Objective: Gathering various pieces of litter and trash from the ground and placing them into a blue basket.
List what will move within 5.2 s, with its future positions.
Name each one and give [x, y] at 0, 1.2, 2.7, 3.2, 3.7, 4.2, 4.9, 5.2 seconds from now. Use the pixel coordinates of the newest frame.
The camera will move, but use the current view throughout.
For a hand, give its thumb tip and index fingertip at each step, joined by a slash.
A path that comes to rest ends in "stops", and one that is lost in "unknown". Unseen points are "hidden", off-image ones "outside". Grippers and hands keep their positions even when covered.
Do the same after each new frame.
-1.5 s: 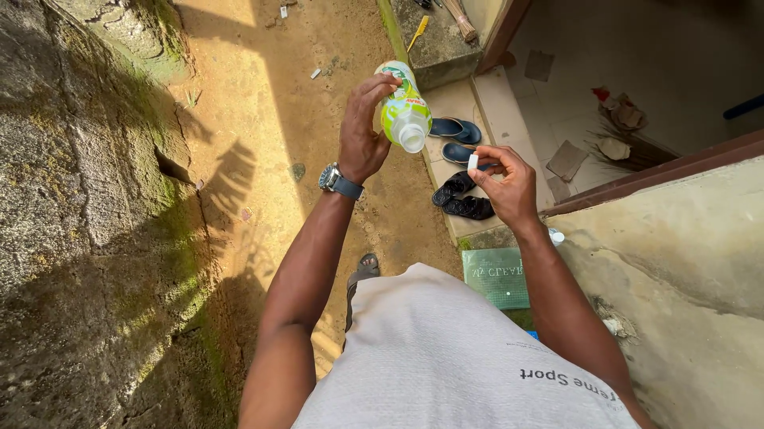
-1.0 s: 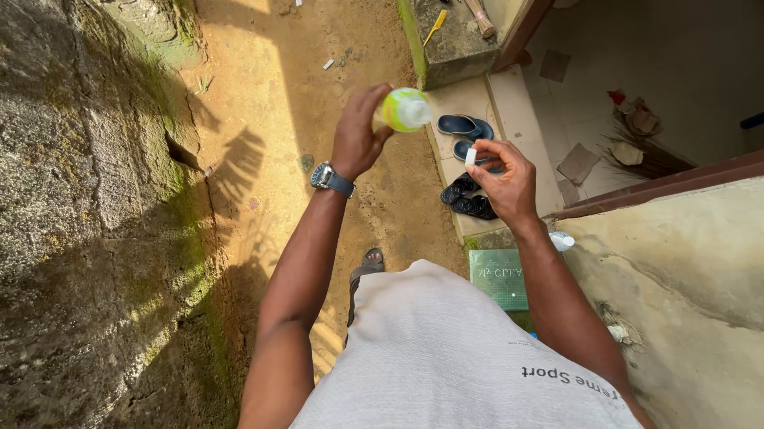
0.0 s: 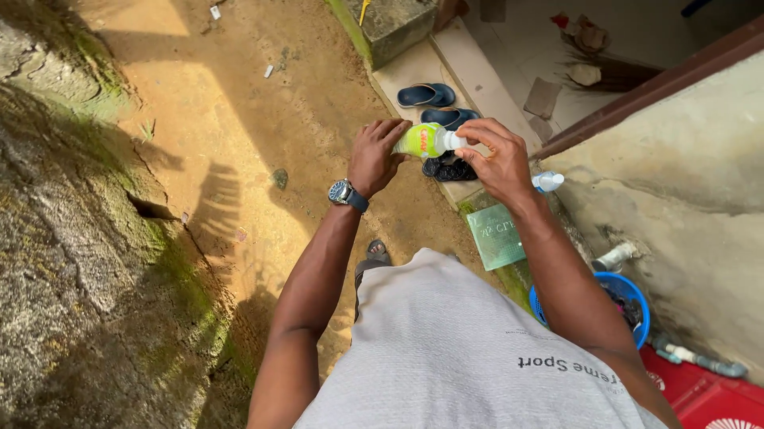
plastic bottle with green-yellow label: [420, 141] [453, 162] [594, 330] [624, 311] [652, 347] [637, 342] [612, 333] [611, 329]
white bottle cap: [457, 141] [483, 169] [619, 342] [648, 291] [670, 321] hidden hidden hidden
left hand: [410, 157]/[412, 122] [436, 173]/[451, 141] [569, 338]/[587, 317] [632, 333]/[604, 317] [627, 323]/[604, 320] [589, 326]/[594, 311] stops
right hand: [453, 149]/[456, 132] [481, 182]/[491, 165] [627, 377]/[598, 376] [599, 357]/[636, 359] [629, 363]/[659, 369] [629, 356]/[650, 355] [605, 345]/[621, 344] [608, 339]/[621, 338]

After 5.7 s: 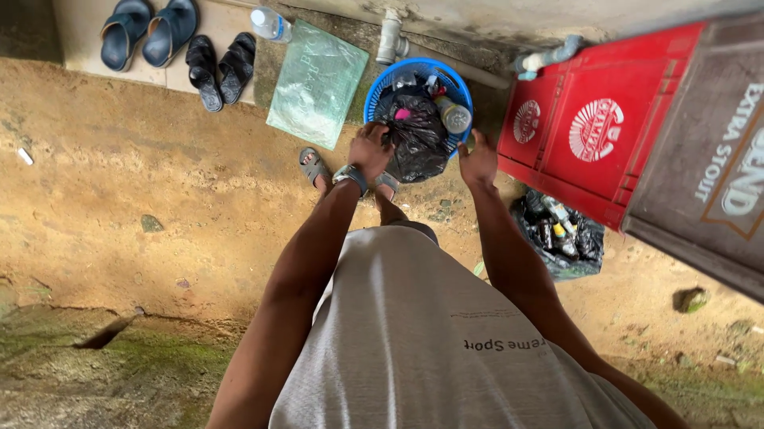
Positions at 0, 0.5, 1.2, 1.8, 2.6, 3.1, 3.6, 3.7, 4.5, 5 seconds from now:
translucent green plastic folder: [316, 86] [316, 86] [316, 86] [316, 86] [316, 86] [316, 86] [316, 86] [316, 86] [323, 95] [313, 138]
left hand: [392, 148]/[387, 131] [389, 156]/[389, 138] [358, 179]/[361, 163] [379, 209]/[380, 192] [275, 220]/[272, 217] [284, 190]/[280, 183] [285, 180]/[284, 176] [281, 184]/[281, 180] [283, 181]/[281, 173] [280, 197]/[278, 181]
right hand: [460, 145]/[472, 133] [464, 196]/[472, 187] [439, 270]/[448, 266] [460, 313]/[469, 309] [433, 231]/[432, 226] [342, 207]/[347, 201] [336, 156]/[350, 153] [337, 154]/[351, 152] [332, 141]/[334, 138] [339, 171]/[331, 166]

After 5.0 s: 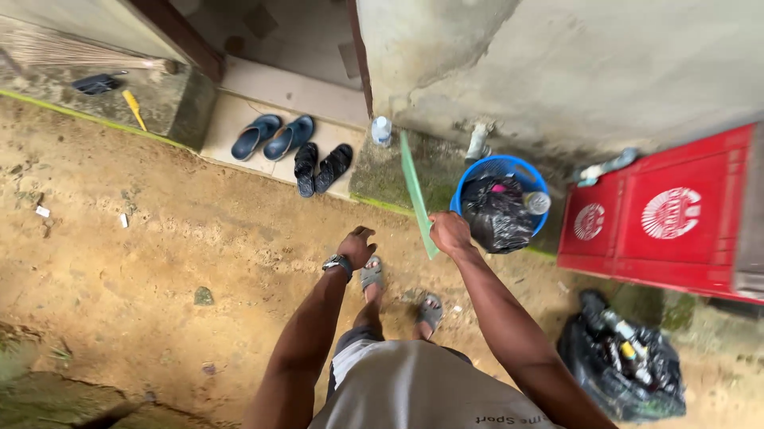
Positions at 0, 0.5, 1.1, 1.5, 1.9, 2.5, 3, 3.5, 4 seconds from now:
translucent green plastic folder: [417, 194] [417, 209] [424, 196] [411, 171] [398, 156] [397, 126] [397, 136] [418, 138] [456, 130]
left hand: [374, 245]/[373, 233] [390, 224]/[394, 194] [394, 186]/[388, 181] [371, 157]/[369, 147] [376, 141]/[371, 131] [384, 137]/[370, 112] [394, 156]/[391, 147] [413, 145]/[406, 138] [434, 145]/[425, 140]
right hand: [436, 223]/[427, 220] [471, 227]/[459, 225] [486, 187]/[474, 184] [450, 162]/[444, 160] [424, 158]/[420, 154] [421, 154]/[414, 145] [409, 157]/[406, 147] [413, 165]/[407, 152] [490, 158]/[490, 154]

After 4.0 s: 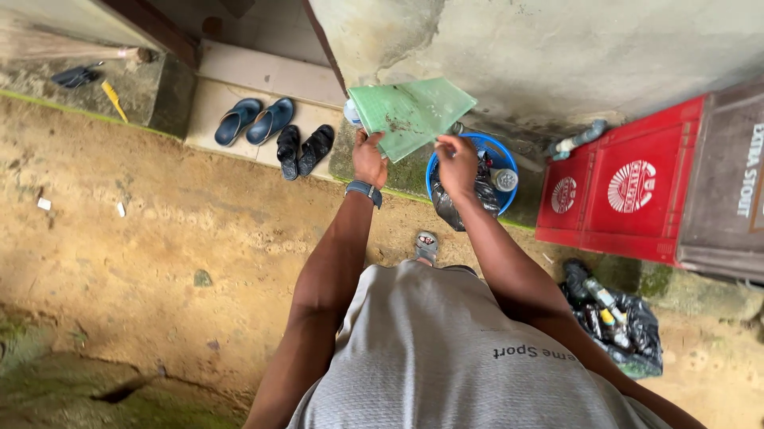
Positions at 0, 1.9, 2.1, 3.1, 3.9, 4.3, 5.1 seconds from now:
plastic bottle with green-yellow label: [504, 180] [504, 180] [504, 180] [477, 178] [354, 175] [282, 175] [260, 183]
translucent green plastic folder: [408, 114] [385, 147] [390, 148] [345, 183] [247, 193] [176, 206] [185, 204]
blue plastic basket with black trash bag: [475, 178] [475, 178] [475, 178] [445, 176] [325, 190] [251, 191] [232, 204]
left hand: [384, 132]/[376, 126] [368, 167]/[358, 169] [372, 169]/[362, 170] [338, 209]/[329, 212] [261, 231]/[256, 236] [212, 240]/[213, 246] [221, 238]/[228, 239]
right hand: [437, 142]/[438, 139] [522, 186]/[531, 190] [513, 194]/[513, 197] [472, 196]/[482, 191] [371, 197]/[377, 190] [309, 196]/[316, 187] [288, 202]/[294, 196]

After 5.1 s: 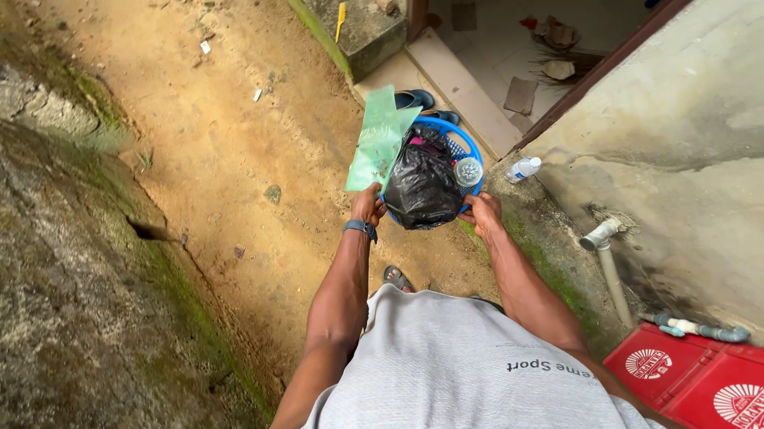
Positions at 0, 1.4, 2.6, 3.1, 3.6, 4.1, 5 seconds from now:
plastic bottle with green-yellow label: [467, 172] [460, 170] [452, 172] [470, 174] [483, 173] [470, 171] [407, 143]
translucent green plastic folder: [380, 141] [382, 160] [378, 177] [395, 187] [405, 200] [391, 212] [332, 189]
blue plastic basket with black trash bag: [430, 170] [431, 181] [428, 193] [449, 197] [464, 201] [455, 203] [392, 175]
left hand: [383, 185]/[381, 189] [392, 205]/[388, 215] [390, 214]/[389, 221] [409, 221]/[408, 228] [430, 235]/[425, 241] [423, 248]/[418, 256] [370, 221]/[366, 230]
right hand: [462, 200]/[470, 199] [470, 197]/[474, 195] [488, 191]/[482, 192] [505, 192]/[498, 193] [556, 205]/[549, 203] [536, 205]/[531, 205] [444, 162]/[435, 165]

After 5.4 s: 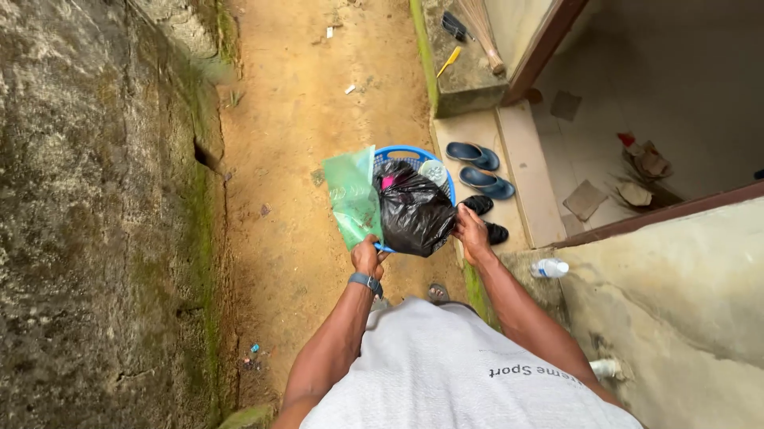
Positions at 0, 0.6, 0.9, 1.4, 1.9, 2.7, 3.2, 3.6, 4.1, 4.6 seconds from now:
plastic bottle with green-yellow label: [432, 174] [437, 158] [438, 156] [446, 164] [457, 169] [455, 169] [447, 167] [443, 167] [436, 170] [436, 171]
translucent green plastic folder: [353, 195] [366, 197] [370, 198] [379, 199] [386, 200] [384, 200] [374, 203] [371, 203] [366, 206] [366, 209]
blue plastic basket with black trash bag: [411, 199] [422, 192] [425, 190] [432, 197] [440, 201] [439, 199] [431, 198] [428, 197] [423, 201] [421, 201]
left hand: [377, 237]/[372, 242] [398, 232]/[395, 237] [402, 230]/[399, 237] [406, 232]/[402, 240] [410, 234]/[406, 242] [409, 235]/[404, 242] [402, 238]/[395, 244] [399, 239]/[394, 245] [396, 241]/[391, 247] [393, 242]/[388, 248]
right hand: [461, 207]/[459, 204] [485, 201]/[469, 205] [506, 195]/[483, 207] [501, 196]/[483, 205] [513, 189]/[492, 198] [496, 213]/[492, 210] [480, 206]/[475, 203] [475, 210]/[466, 202] stops

